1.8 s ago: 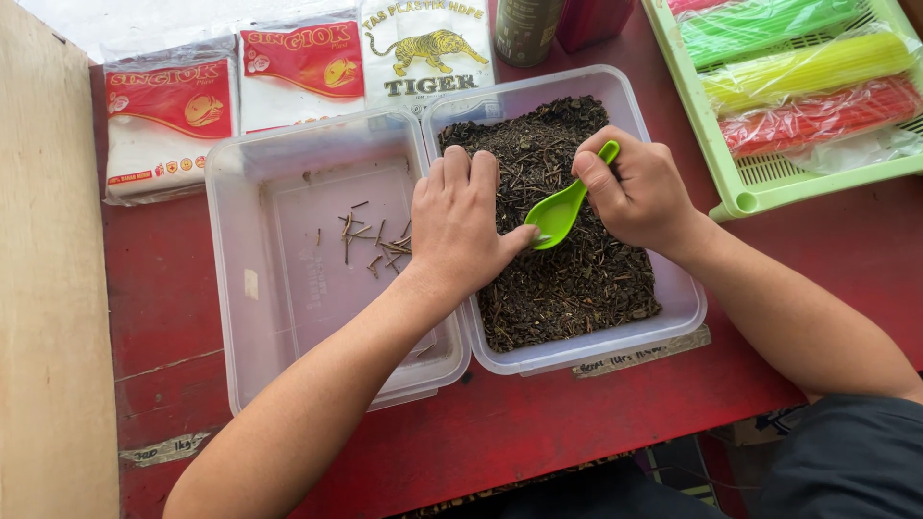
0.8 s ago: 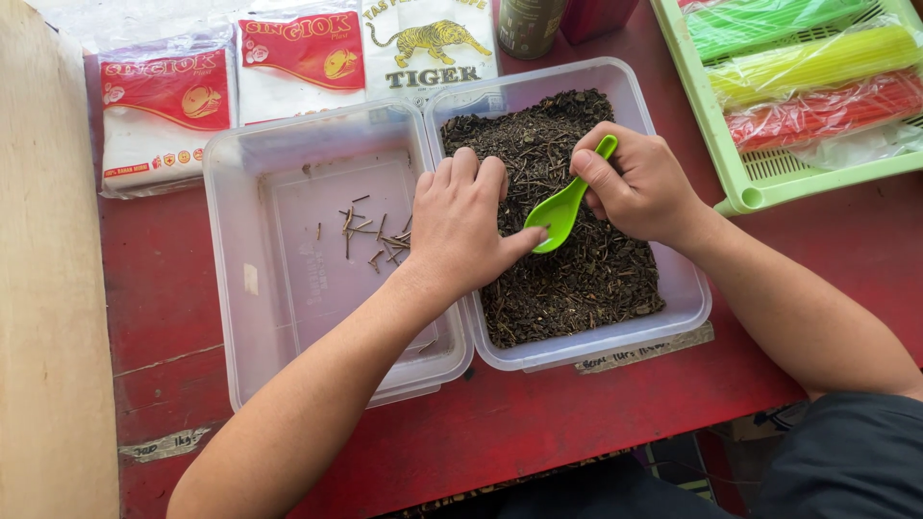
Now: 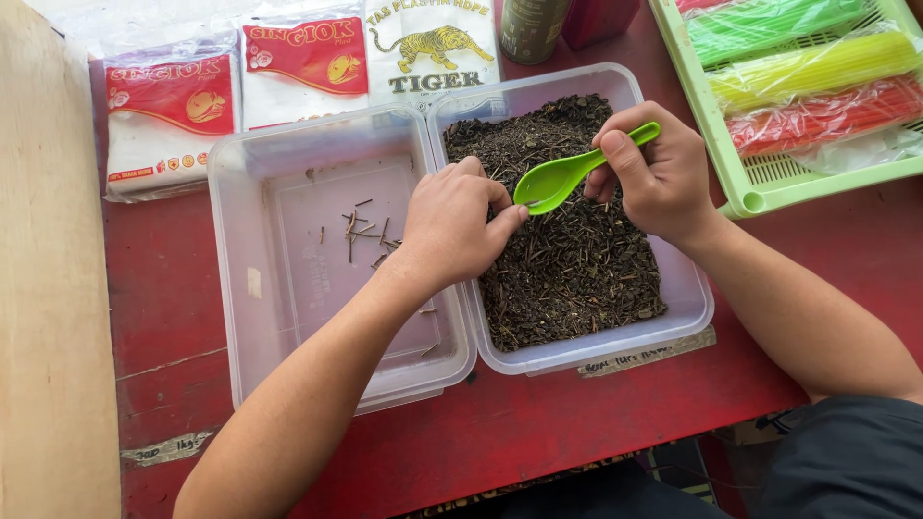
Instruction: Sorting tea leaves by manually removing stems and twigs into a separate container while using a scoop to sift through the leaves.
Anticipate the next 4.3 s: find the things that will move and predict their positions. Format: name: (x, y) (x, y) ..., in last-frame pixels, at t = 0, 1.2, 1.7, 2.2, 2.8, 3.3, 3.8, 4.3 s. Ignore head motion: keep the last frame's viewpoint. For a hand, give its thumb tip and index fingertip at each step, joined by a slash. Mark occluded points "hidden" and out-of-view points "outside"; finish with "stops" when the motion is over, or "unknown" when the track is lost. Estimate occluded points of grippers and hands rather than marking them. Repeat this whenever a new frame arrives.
green plastic scoop: (568, 172) (573, 167) (574, 170) (592, 172) (586, 214) (599, 168) (563, 164) (591, 147)
left hand: (523, 213)/(504, 225) (385, 218)/(390, 217) (375, 221)/(363, 235) (445, 181)/(432, 188) (494, 210)/(477, 213) (493, 217)/(479, 220) stops
right hand: (609, 130)/(599, 146) (609, 136)/(600, 142) (615, 145)/(604, 151) (628, 188)/(610, 164) (572, 171)/(599, 181) (620, 135)/(616, 142) (586, 160)/(570, 152) (615, 149)/(601, 139)

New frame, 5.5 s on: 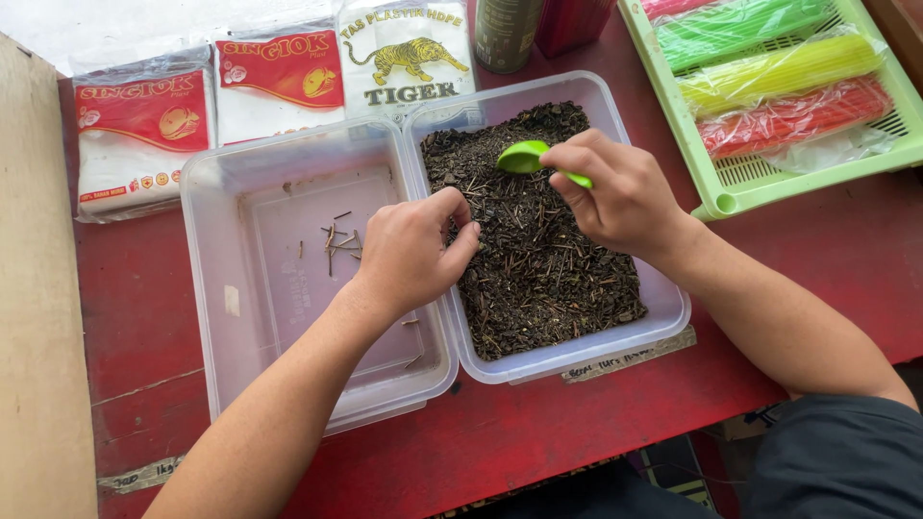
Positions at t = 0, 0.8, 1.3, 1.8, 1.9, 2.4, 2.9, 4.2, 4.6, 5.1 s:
green plastic scoop: (535, 157) (536, 175) (550, 171) (546, 171) (544, 171) (543, 171) (555, 169) (532, 193) (541, 180) (540, 173)
thin brown tea stem: hidden hidden hidden hidden hidden (516, 198) (518, 196) (499, 220) (471, 223) (434, 227)
left hand: (473, 231)/(459, 230) (472, 232)/(460, 231) (474, 232)/(461, 231) (474, 231)/(460, 230) (472, 231)/(460, 230) (472, 230)/(460, 229) (472, 218)/(462, 223) (490, 225)/(470, 230) (475, 221)/(470, 225) (461, 214)/(463, 223)
right hand: (552, 177)/(542, 159) (556, 173)/(543, 168) (572, 155)/(560, 159) (571, 144)/(558, 152) (567, 150)/(555, 157) (568, 140)/(559, 151) (593, 132)/(579, 139) (563, 164)/(557, 171) (573, 163)/(568, 168) (554, 182)/(556, 178)

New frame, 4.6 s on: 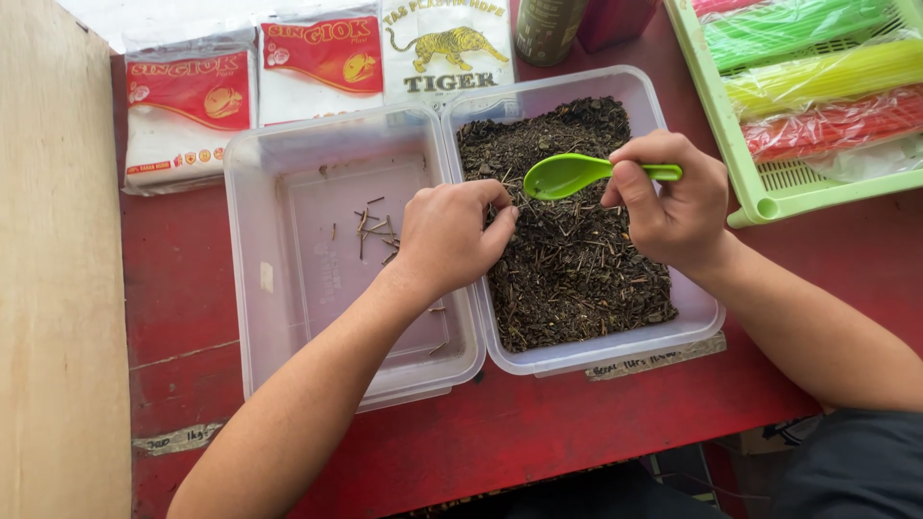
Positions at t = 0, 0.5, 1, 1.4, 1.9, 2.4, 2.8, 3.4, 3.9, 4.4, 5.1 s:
green plastic scoop: (583, 173) (582, 166) (596, 174) (596, 176) (604, 170) (600, 163) (596, 165) stops
thin brown tea stem: (508, 213) (472, 215) (434, 217) (419, 222) (418, 212) hidden hidden hidden hidden hidden hidden
left hand: (510, 212)/(504, 216) (498, 204)/(499, 213) (418, 222)/(425, 225) (414, 231)/(411, 223) (404, 220)/(402, 221) (447, 232)/(432, 224) (480, 223)/(454, 194) (505, 209)/(489, 199) (522, 204)/(534, 197) (527, 214)/(533, 212) (527, 207)/(532, 203)
right hand: (617, 157)/(611, 162) (596, 176)/(598, 172) (617, 176)/(618, 170) (616, 177)/(617, 173) (630, 167)/(626, 163) (621, 158)/(618, 159) (614, 161)/(614, 163) (605, 157)/(612, 157) (606, 160)/(608, 160) (605, 163)/(605, 161) (611, 169)/(608, 158)

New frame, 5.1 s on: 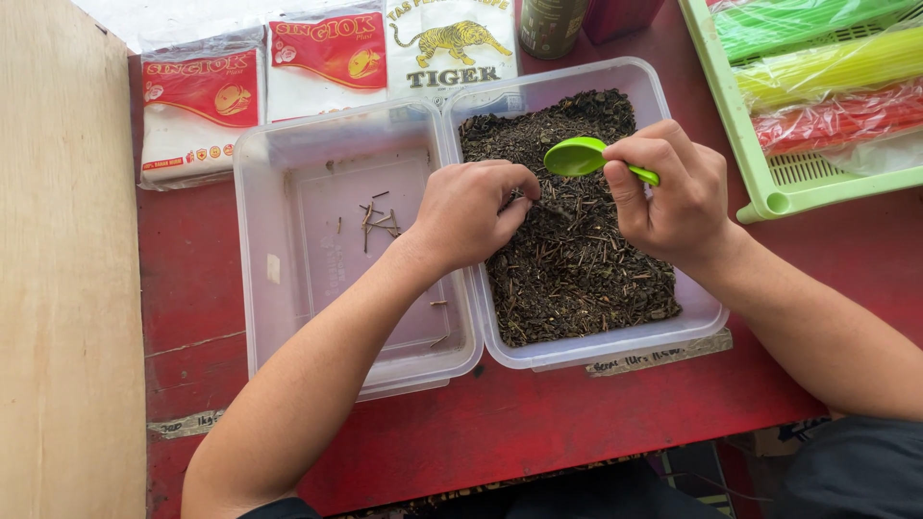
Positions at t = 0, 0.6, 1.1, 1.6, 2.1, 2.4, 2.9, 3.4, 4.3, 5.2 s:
green plastic scoop: (588, 157) (595, 161) (595, 170) (603, 180) (599, 170) (599, 169) (597, 174) (598, 173) (577, 161) (588, 163)
left hand: (526, 201)/(531, 197) (532, 183)/(531, 182) (523, 160)/(520, 167) (519, 161)/(516, 163) (518, 165)/(520, 173) (511, 143)/(506, 171) (404, 203)/(391, 216) (400, 220)/(388, 245) (511, 195)/(501, 196) (517, 201)/(510, 202)
right hand: (609, 163)/(606, 152) (622, 175)/(618, 160) (626, 173)/(618, 164) (632, 167)/(622, 163) (633, 163)/(623, 160) (631, 163)/(621, 159) (628, 160)/(618, 159) (626, 159)/(618, 159) (593, 154)/(596, 151) (623, 124)/(615, 139)

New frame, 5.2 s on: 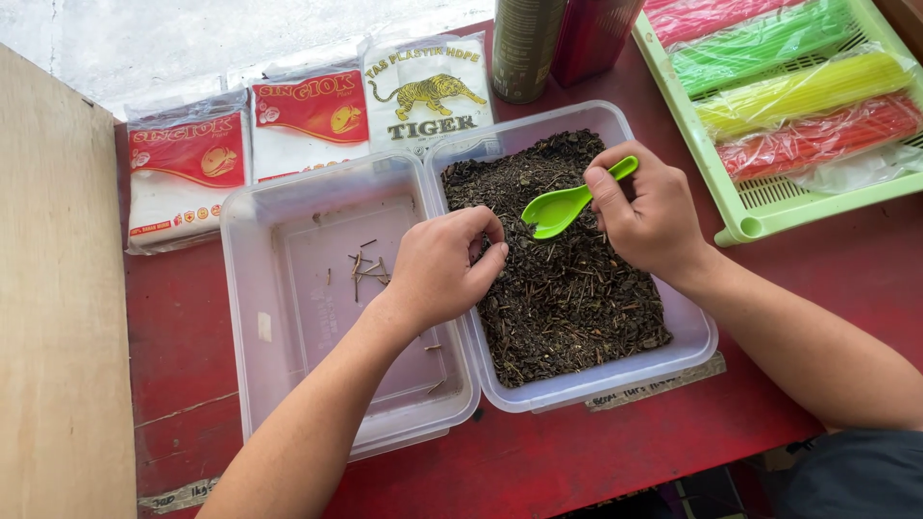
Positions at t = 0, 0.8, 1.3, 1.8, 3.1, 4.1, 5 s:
dark tea twig: hidden (524, 241) (522, 245) (525, 238) hidden (438, 236) hidden
left hand: (503, 246)/(496, 247) (510, 247)/(495, 231) (515, 256)/(495, 236) (510, 235)/(494, 228) (487, 209)/(489, 216) (424, 241)/(424, 233) (382, 274)/(364, 296)
right hand: (598, 167)/(592, 181) (584, 182)/(577, 192) (579, 182)/(574, 193) (591, 172)/(583, 185) (580, 192)/(577, 192) stops

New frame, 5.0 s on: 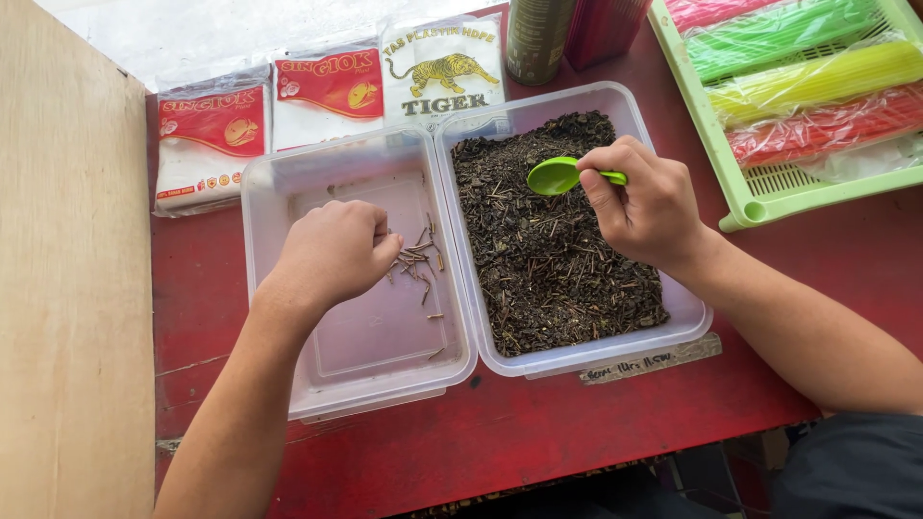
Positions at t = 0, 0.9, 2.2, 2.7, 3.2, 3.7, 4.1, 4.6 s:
green plastic scoop: (565, 174) (574, 147) (534, 178) (538, 179) (581, 149) (578, 174) (592, 185) (586, 202)
left hand: (389, 241)/(371, 260) (500, 211)/(486, 217) (486, 190)/(480, 181) (489, 209)/(493, 206) (499, 199)/(496, 201) stops
right hand: (585, 168)/(580, 170) (607, 160)/(586, 145) (566, 187)/(547, 175) (569, 181)/(552, 173) (615, 172)/(596, 154) (599, 168)/(592, 168) (620, 165)/(617, 178) (584, 166)/(602, 179)

